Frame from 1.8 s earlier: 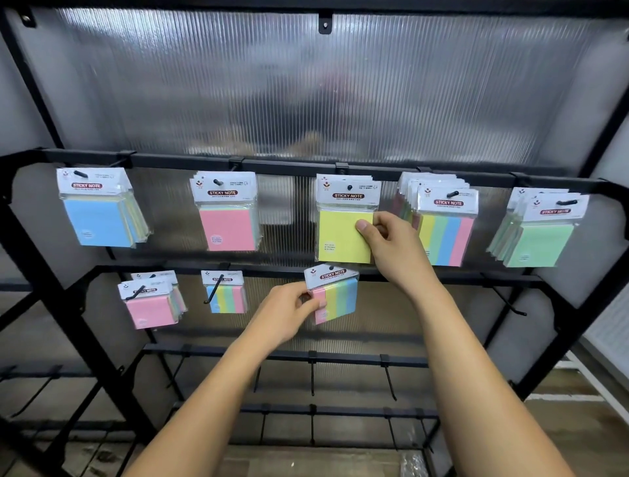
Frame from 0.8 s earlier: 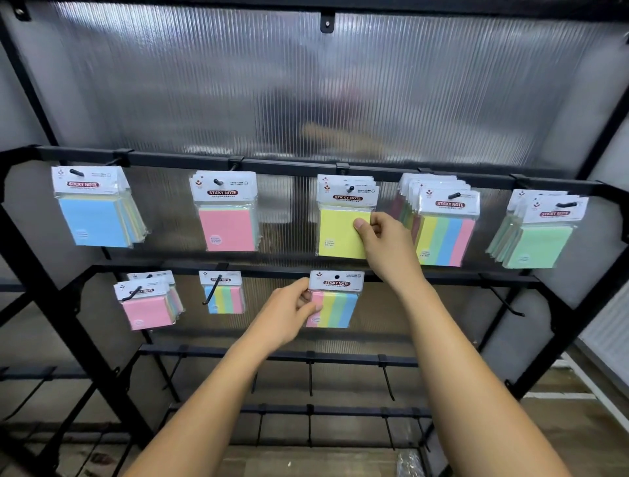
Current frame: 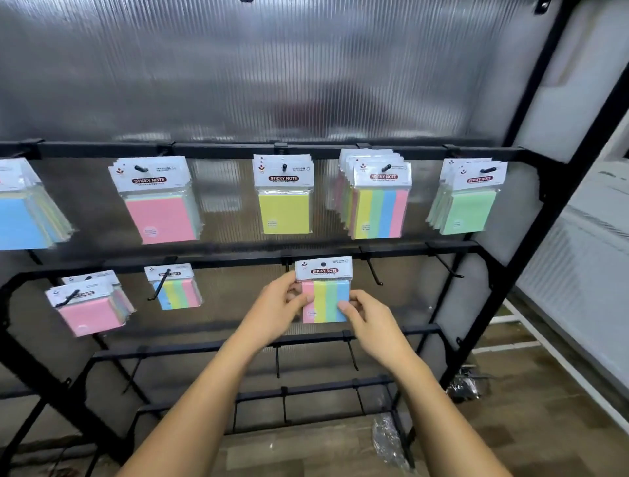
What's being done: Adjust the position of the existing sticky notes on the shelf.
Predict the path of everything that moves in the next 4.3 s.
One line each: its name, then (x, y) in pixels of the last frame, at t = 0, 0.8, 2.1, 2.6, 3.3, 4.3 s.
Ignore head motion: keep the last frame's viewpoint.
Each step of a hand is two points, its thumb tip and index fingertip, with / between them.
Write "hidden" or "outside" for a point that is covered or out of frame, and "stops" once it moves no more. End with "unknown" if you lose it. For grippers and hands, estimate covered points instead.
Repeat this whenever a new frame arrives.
striped sticky note pack: (324, 290) (389, 201) (380, 204) stops
striped sticky note pack, blue stripe first: (174, 287) (174, 287) (174, 287) (174, 287) (174, 287) (159, 312)
left hand: (311, 296)/(318, 279) (343, 273)/(343, 277) (335, 284)/(336, 288) (266, 313)/(266, 315) (128, 329)/(130, 333) (148, 306)/(149, 294)
right hand: (342, 301)/(338, 300) (410, 208)/(417, 231) (398, 218)/(405, 247) (294, 306)/(293, 318) (177, 305)/(184, 308) (168, 308)/(173, 306)

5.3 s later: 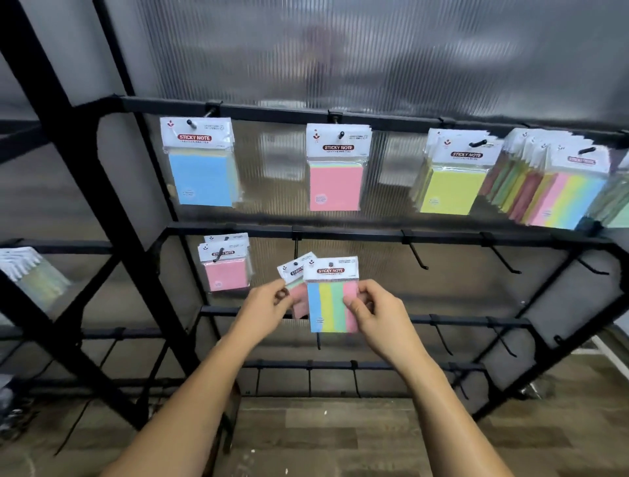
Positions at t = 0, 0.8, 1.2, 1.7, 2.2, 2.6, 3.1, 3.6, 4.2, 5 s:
striped sticky note pack, blue stripe first: (332, 296) (557, 245) (578, 196) (577, 189) (589, 191) (591, 183) (573, 187) (578, 188) stops
pink sticky note pack: (298, 286) (483, 273) (495, 253) (495, 255) (497, 255) (499, 253) (494, 262) (495, 282) (403, 266) (335, 171)
left hand: (294, 297)/(291, 299) (478, 281)/(467, 281) (488, 263)/(481, 259) (484, 264)/(477, 264) (489, 263)/(481, 263) (491, 261)/(482, 258) (486, 270)/(480, 265) (479, 291)/(483, 289) (390, 275)/(388, 270) (304, 266)/(306, 266)
right hand: (347, 296)/(348, 299) (585, 247)/(573, 247) (607, 195)/(593, 200) (607, 187)/(587, 191) (621, 182)/(607, 207) (626, 173)/(613, 207) (593, 199)/(587, 216) (513, 299)/(508, 298) (419, 279)/(415, 272) (348, 185)/(346, 188)

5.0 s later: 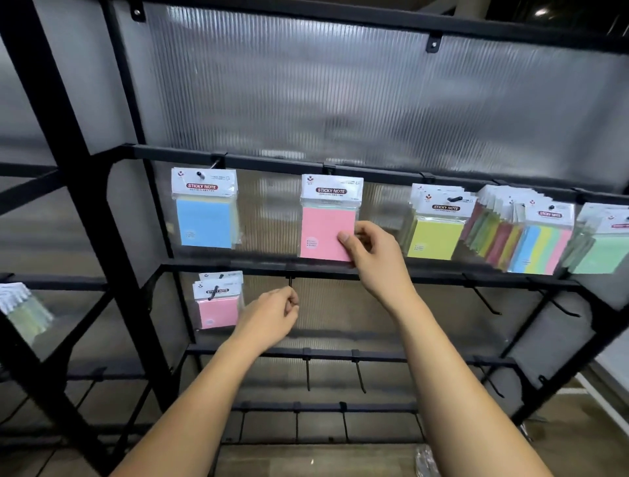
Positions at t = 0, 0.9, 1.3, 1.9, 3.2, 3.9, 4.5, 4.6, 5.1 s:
pink sticky note pack: (217, 304) (217, 304) (217, 304) (217, 304) (217, 304) (219, 305) (218, 324) (220, 322) (246, 315)
yellow sticky note pack: hidden hidden hidden hidden hidden hidden (217, 288) (217, 288) (219, 306)
left hand: (298, 306)/(299, 305) (304, 288)/(306, 285) (309, 289)/(309, 287) (313, 286)/(315, 285) (213, 347)/(214, 350) (190, 322)/(192, 324) (195, 318)/(191, 314) (200, 316)/(193, 307) (221, 313)/(207, 307)
right hand: (341, 233)/(339, 235) (346, 236)/(342, 246) (348, 233)/(344, 247) (340, 228)/(340, 246) (246, 333)/(252, 338) (221, 305)/(237, 309) (227, 322)/(235, 331) (229, 320)/(235, 330) (253, 313)/(258, 320)

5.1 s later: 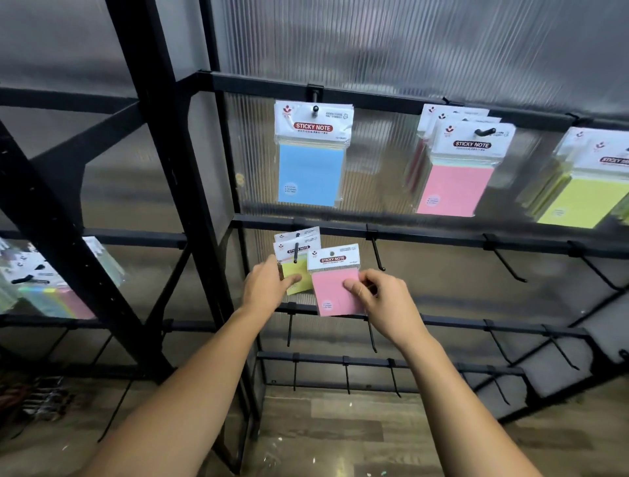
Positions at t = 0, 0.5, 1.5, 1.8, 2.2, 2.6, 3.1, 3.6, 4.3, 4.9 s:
pink sticky note pack: (336, 281) (325, 295) (460, 252) (499, 203) (488, 177) (485, 175) (471, 176) (463, 173) stops
yellow sticky note pack: (297, 268) (290, 284) (385, 268) (429, 260) (437, 251) (435, 257) (432, 255) (434, 271) (566, 286) (617, 238)
left hand: (299, 276)/(282, 268) (298, 290)/(276, 303) (390, 276)/(375, 290) (436, 260)/(415, 266) (437, 257)/(413, 267) (435, 263)/(412, 273) (434, 262)/(412, 269) (434, 275)/(423, 281) (576, 295)/(579, 278) (549, 268)/(540, 268)
right hand: (348, 279)/(351, 287) (337, 289)/(341, 301) (477, 250)/(465, 262) (517, 202)/(503, 220) (506, 176)/(496, 197) (505, 173)/(495, 191) (491, 172)/(484, 199) (479, 232)/(472, 250) (597, 300)/(582, 299) outside

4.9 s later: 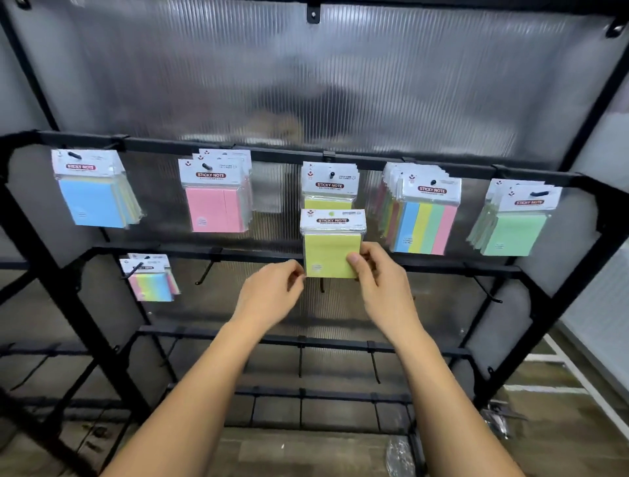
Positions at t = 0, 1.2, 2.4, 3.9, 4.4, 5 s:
yellow sticky note pack: (332, 245) (328, 209) stops
striped sticky note pack: (148, 280) (148, 280) (148, 280) (148, 285) (127, 294) (142, 289)
left hand: (302, 274)/(303, 275) (298, 266)/(299, 267) (259, 301)/(257, 303) (113, 298)/(113, 300) (126, 296)/(126, 287) (151, 292)/(146, 289)
right hand: (353, 255)/(347, 254) (345, 218)/(345, 232) (280, 299)/(284, 306) (145, 284)/(158, 284) (134, 285)/(138, 289) (149, 283)/(151, 288)

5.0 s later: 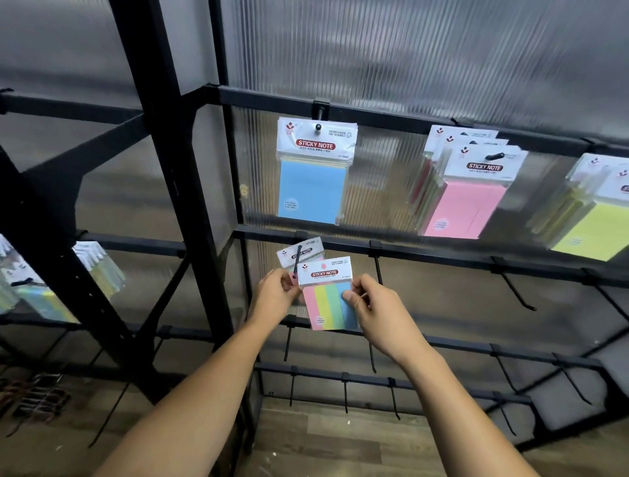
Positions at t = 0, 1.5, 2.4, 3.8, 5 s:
striped sticky note pack: (328, 294) outside outside outside outside
pink sticky note pack: (298, 265) outside outside outside outside
left hand: (299, 287)/(294, 283) (572, 377)/(557, 375) outside outside outside
right hand: (345, 290)/(348, 295) outside outside outside outside

